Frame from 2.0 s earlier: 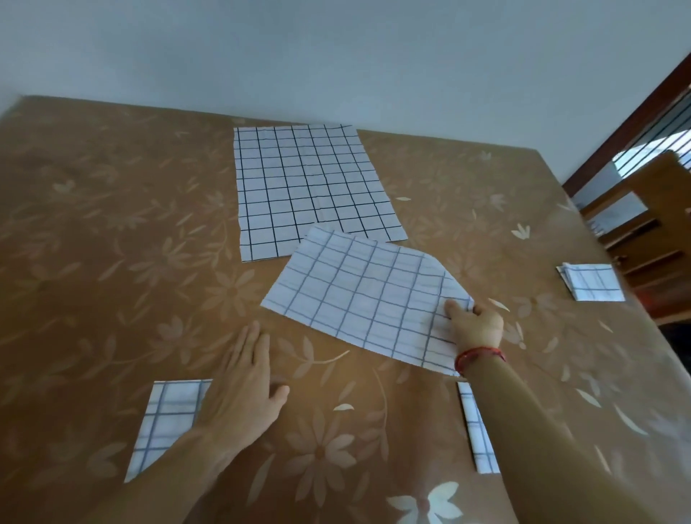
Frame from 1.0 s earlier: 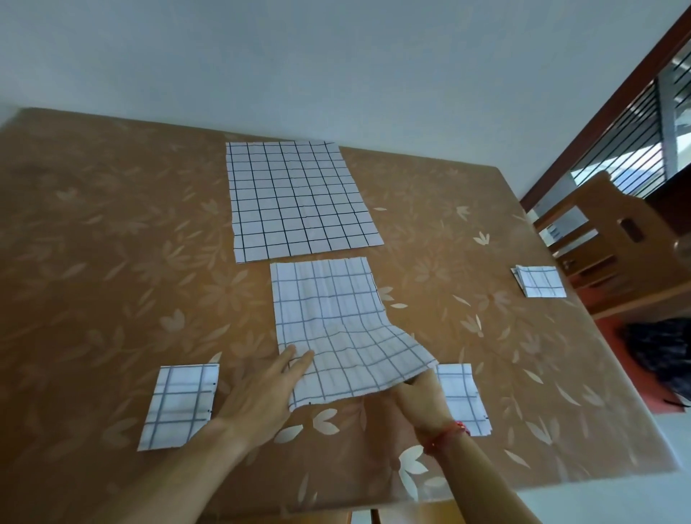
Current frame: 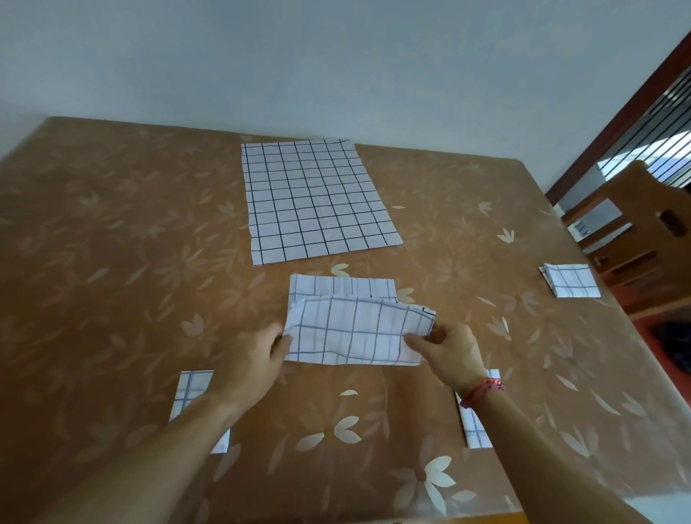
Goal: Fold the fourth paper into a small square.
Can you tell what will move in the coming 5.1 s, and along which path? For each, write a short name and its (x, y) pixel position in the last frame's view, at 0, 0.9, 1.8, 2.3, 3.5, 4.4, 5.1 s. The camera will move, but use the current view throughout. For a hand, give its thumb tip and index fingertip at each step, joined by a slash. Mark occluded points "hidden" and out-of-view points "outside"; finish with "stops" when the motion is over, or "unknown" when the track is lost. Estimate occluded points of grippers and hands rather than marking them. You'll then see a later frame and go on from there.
white checked paper with grey grid lines: (354, 324) (344, 314) (344, 313) (344, 314) (343, 315) (352, 316) (352, 339)
left hand: (288, 333)/(283, 352) (287, 332)/(283, 317) (304, 383)/(297, 351) (296, 385)/(294, 353) (301, 381)/(294, 351) (307, 374)/(296, 331) (319, 388)/(317, 347)
right hand: (409, 339)/(412, 339) (390, 316)/(404, 296) (322, 377)/(331, 344) (324, 376)/(340, 355) (388, 305)/(399, 312) (394, 310)/(395, 315) (372, 369)/(373, 373)

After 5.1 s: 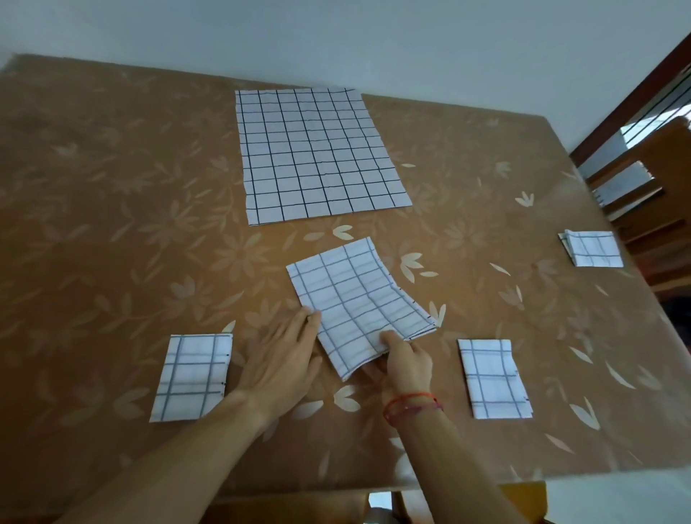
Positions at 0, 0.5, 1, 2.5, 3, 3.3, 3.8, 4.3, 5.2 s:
white checked paper with grey grid lines: (354, 305) (356, 324) (355, 336) (355, 305) (347, 305) (346, 305) (350, 305) (350, 306) (348, 319)
left hand: (319, 356)/(317, 312) (281, 369)/(309, 329) (292, 364)/(308, 346) (306, 308)/(304, 282) (308, 310)/(305, 281) (306, 310)/(303, 281) (307, 311)/(303, 283) (307, 311)/(304, 284) (311, 360)/(320, 320)
right hand: (375, 337)/(376, 341) (373, 383)/(382, 359) (383, 365)/(385, 356) (314, 304)/(318, 279) (357, 304)/(374, 269) (358, 303)/(374, 268) (367, 293)/(373, 267) (373, 280)/(374, 277) (370, 342)/(367, 342)

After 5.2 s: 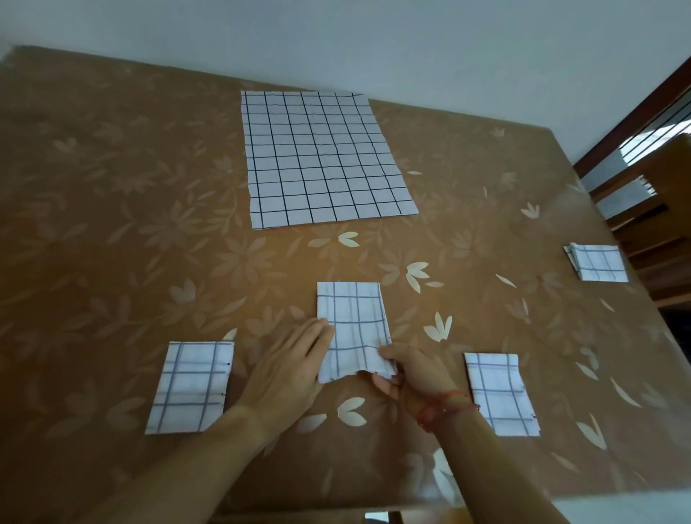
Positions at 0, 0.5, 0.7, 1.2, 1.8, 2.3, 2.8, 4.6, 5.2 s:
white checked paper with grey grid lines: (354, 330) (350, 353) (349, 352) (346, 342) (345, 329) (342, 328) (351, 324) (314, 335) (13, 503)
left hand: (314, 371)/(325, 330) (310, 398)/(318, 357) (315, 389)/(319, 355) (312, 368)/(319, 358) (312, 337)/(310, 313) (308, 338)/(318, 308) (310, 336)/(316, 305) (285, 324)/(274, 298) outside
right hand: (376, 354)/(373, 354) (348, 428)/(367, 353) (356, 420)/(362, 366) (374, 369)/(373, 348) (370, 339)/(377, 306) (345, 327)/(345, 297) (322, 329)/(325, 300) (346, 332)/(351, 342) (107, 463)/(101, 466)

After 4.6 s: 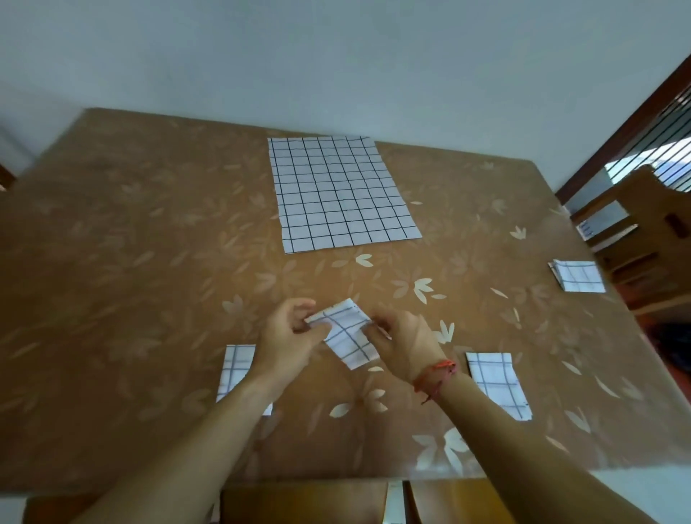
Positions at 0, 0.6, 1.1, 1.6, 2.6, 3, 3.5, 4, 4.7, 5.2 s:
white checked paper with grey grid lines: (348, 333) (179, 427) outside outside outside outside outside outside stops
left hand: (328, 323)/(319, 304) (147, 421)/(151, 417) outside outside outside outside outside outside outside outside
right hand: (371, 331)/(375, 339) (233, 403)/(228, 406) outside/(3, 482) outside outside outside outside outside outside outside

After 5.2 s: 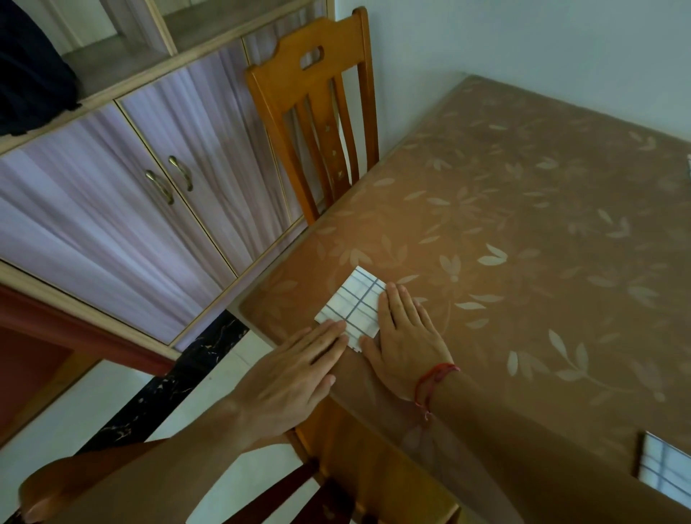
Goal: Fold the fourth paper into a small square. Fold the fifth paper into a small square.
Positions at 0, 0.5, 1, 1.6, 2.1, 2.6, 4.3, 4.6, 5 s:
white checked paper with grey grid lines: (355, 308) (356, 309) (357, 309) (357, 309) (359, 312) (388, 314) hidden hidden hidden
left hand: (336, 372)/(345, 333) (303, 330)/(313, 324) (310, 327)/(322, 325) (307, 328)/(321, 327) (310, 331)/(325, 333) (394, 348)/(414, 340) outside outside outside
right hand: (366, 333)/(383, 287) (386, 269)/(390, 294) (381, 262)/(389, 293) (379, 262)/(389, 298) (383, 267)/(376, 288) (542, 340)/(535, 306) unknown

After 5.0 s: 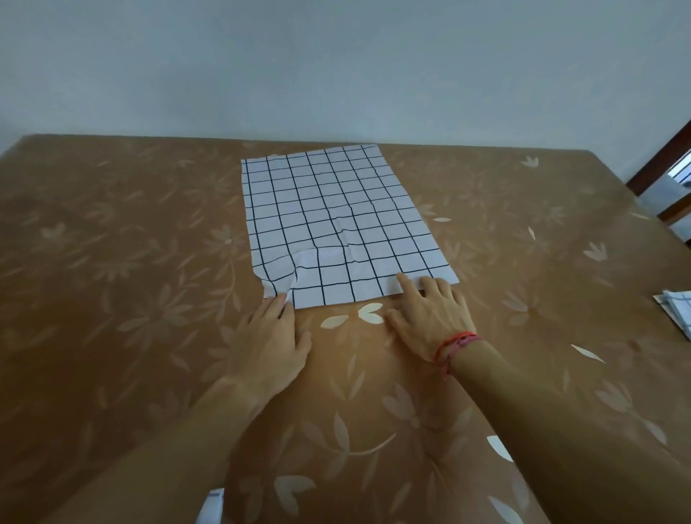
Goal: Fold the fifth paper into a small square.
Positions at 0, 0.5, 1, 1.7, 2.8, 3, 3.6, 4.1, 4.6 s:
white checked paper with black grid lines: (333, 221) (334, 254) (371, 318) (404, 435) (396, 390) (396, 390) (381, 370) stops
left hand: (306, 323)/(293, 300) (284, 334)/(296, 331) (247, 435)/(257, 439) (201, 483)/(212, 443) outside/(396, 507) outside/(391, 504) outside/(360, 452) (336, 506)/(313, 434) (314, 494)/(287, 438)
right hand: (387, 304)/(399, 272) (449, 348)/(446, 326) (590, 449)/(587, 442) (618, 449)/(650, 476) (451, 458)/(454, 406) outside/(439, 484) (401, 509)/(402, 450) outside/(389, 446) (451, 473)/(482, 443)

